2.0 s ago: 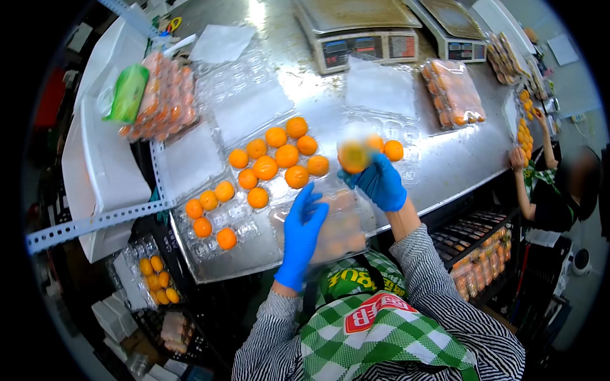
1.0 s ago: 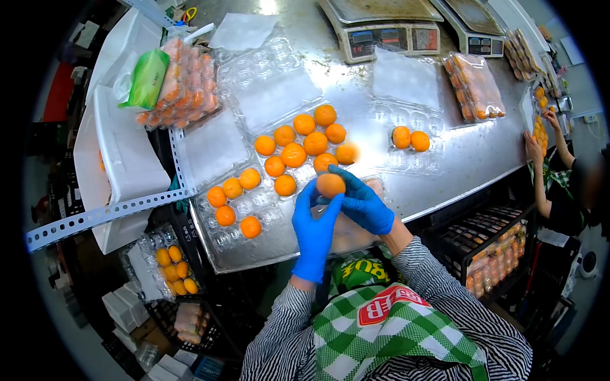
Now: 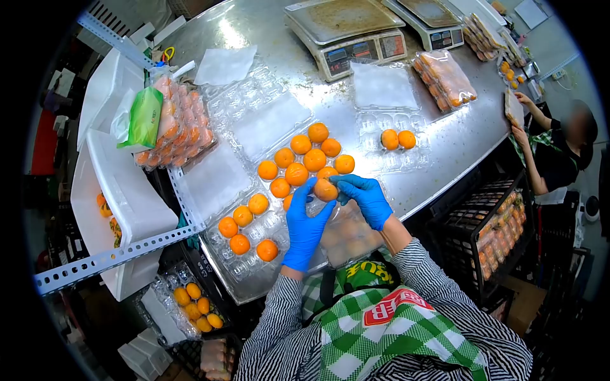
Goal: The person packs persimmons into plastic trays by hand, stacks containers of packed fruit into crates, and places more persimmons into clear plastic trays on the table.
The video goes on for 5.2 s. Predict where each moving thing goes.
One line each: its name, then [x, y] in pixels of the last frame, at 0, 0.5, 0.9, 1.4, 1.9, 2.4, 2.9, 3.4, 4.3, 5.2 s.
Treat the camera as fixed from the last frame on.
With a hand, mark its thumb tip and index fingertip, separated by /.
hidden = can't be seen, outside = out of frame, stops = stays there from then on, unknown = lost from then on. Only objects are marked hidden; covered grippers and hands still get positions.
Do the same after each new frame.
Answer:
orange persimmon: [325, 190] [314, 192] [311, 181] [131, 182] hidden hidden hidden hidden hidden hidden
orange persimmon: [407, 139] [407, 139] [407, 139] [407, 139] [407, 139] [405, 136] [413, 133] [354, 174] [353, 177] [170, 302]
left hand: [332, 203]/[313, 180] [320, 200]/[308, 183] [321, 194]/[295, 178] [146, 182]/[119, 180] [125, 189]/[112, 199] [290, 171]/[274, 160] [355, 200]/[345, 186] [364, 187]/[341, 170] [364, 191]/[342, 170] [177, 299]/[173, 303]
right hand: [343, 183]/[335, 179] [356, 171]/[350, 168] [328, 187]/[319, 172] [342, 170]/[331, 160] [421, 141]/[422, 129] [408, 146]/[411, 126] [415, 138]/[410, 130] [371, 165]/[349, 167] [361, 172]/[345, 159] [383, 145]/[396, 127]

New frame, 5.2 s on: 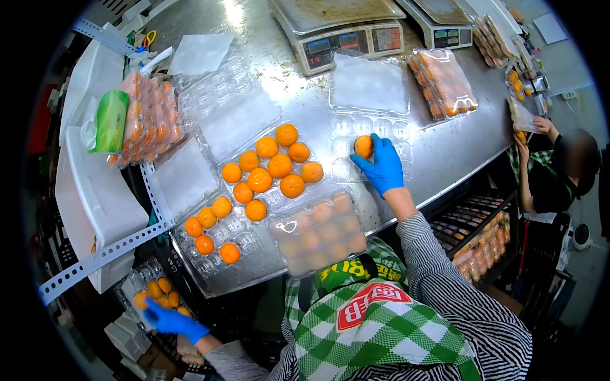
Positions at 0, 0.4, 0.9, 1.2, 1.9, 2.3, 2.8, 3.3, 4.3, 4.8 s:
orange persimmon: [142, 300] [92, 284] hidden hidden hidden hidden hidden hidden hidden hidden
orange persimmon: [363, 147] [361, 145] [358, 155] [347, 161] [278, 201] [275, 200] [269, 203] [275, 198] [269, 203] [259, 221]
left hand: [147, 298]/[145, 300] [93, 285]/[95, 290] [88, 266]/[87, 270] [93, 270]/[89, 271] [261, 211]/[258, 191] [264, 211]/[256, 192] [258, 220]/[248, 199] [270, 223]/[245, 197] [281, 219]/[252, 196] [268, 239]/[237, 217]
right hand: [356, 156]/[375, 135] [354, 153]/[370, 137] [355, 170]/[372, 143] [344, 178]/[360, 150] [280, 220]/[279, 193] [279, 220]/[280, 188] [273, 225]/[269, 195] [292, 197]/[278, 185] [290, 195]/[271, 196] [269, 212]/[249, 222]

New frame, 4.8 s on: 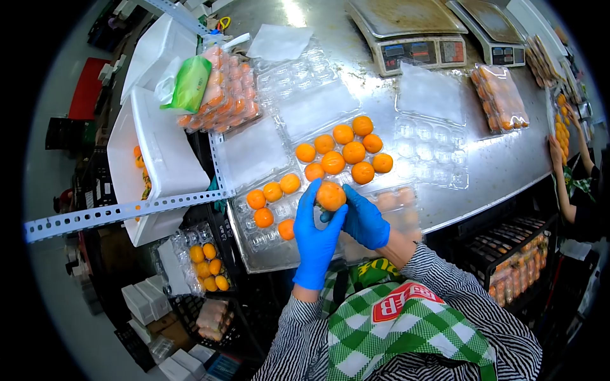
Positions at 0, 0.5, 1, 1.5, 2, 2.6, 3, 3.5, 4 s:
orange persimmon: [331, 196] [262, 215] [239, 217] [300, 224] [329, 231] [367, 207] [341, 184] stops
left hand: [343, 209]/[317, 183] [266, 230]/[243, 212] [215, 236]/[222, 213] [267, 233]/[296, 214] [305, 237]/[332, 225] [354, 230]/[355, 221] [340, 234]/[345, 226] [322, 218]/[320, 212] [320, 205]/[317, 200]
right hand: [346, 186]/[324, 194] [342, 196]/[327, 193] [376, 205]/[361, 203] [314, 252]/[311, 225] [321, 259]/[326, 228] [368, 226]/[370, 192] [349, 195]/[339, 173] [387, 146]/[386, 128] [364, 110]/[364, 106]

